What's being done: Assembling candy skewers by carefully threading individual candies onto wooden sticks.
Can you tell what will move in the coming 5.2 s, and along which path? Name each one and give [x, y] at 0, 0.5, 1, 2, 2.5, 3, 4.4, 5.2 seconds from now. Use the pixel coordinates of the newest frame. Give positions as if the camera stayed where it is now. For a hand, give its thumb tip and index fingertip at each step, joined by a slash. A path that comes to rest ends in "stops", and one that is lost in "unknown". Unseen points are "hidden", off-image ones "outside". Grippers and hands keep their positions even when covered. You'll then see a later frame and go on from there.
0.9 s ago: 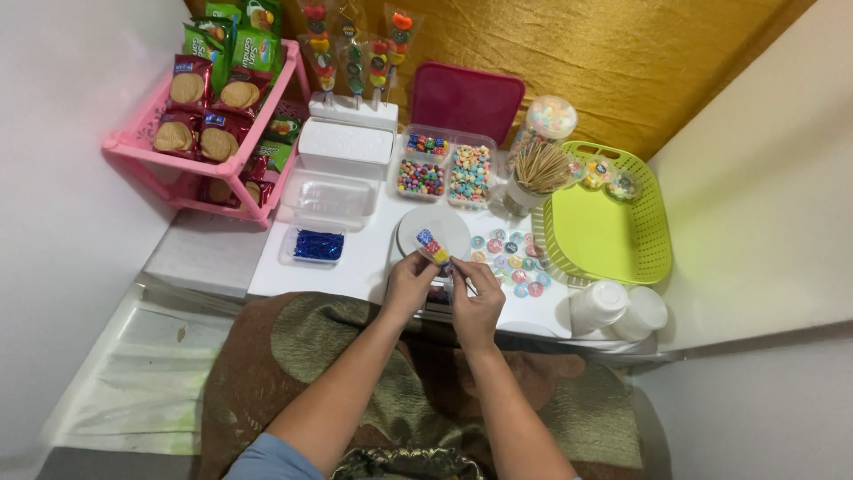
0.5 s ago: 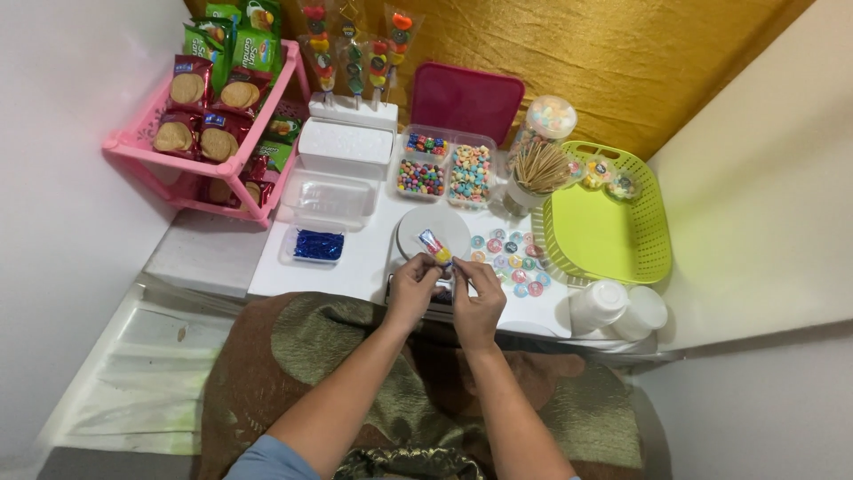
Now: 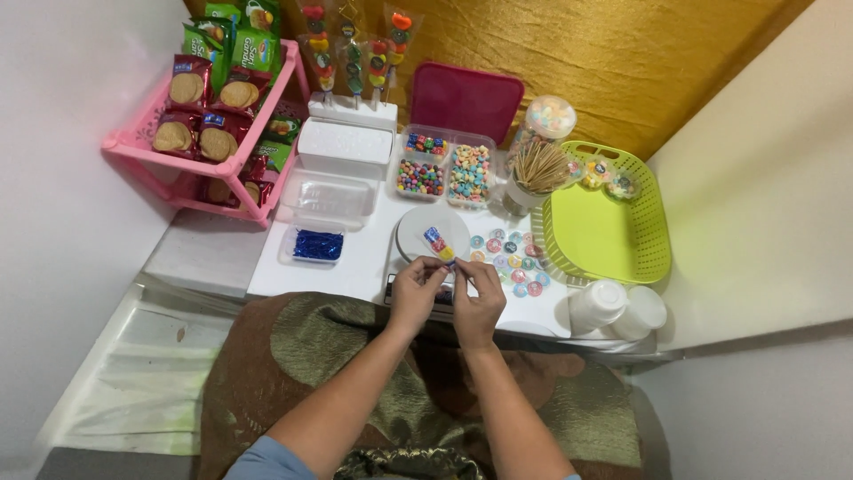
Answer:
candy skewer in clear plastic wrapper: [441, 247] [412, 236] [400, 231] [450, 256] [455, 253] [450, 243] [454, 250] [432, 233]
left hand: [447, 271]/[448, 266] [418, 244]/[420, 248] [419, 249]/[407, 238] [446, 288]/[441, 246] [438, 275]/[441, 274] [432, 263]/[438, 262] [433, 263]/[437, 255] [433, 256]/[430, 249]
right hand: [459, 267]/[456, 261] [454, 266]/[454, 251] [443, 279]/[442, 257] [445, 276]/[448, 269] [450, 274]/[448, 266] [460, 264]/[457, 262] [460, 268]/[457, 252] [437, 272]/[446, 255]

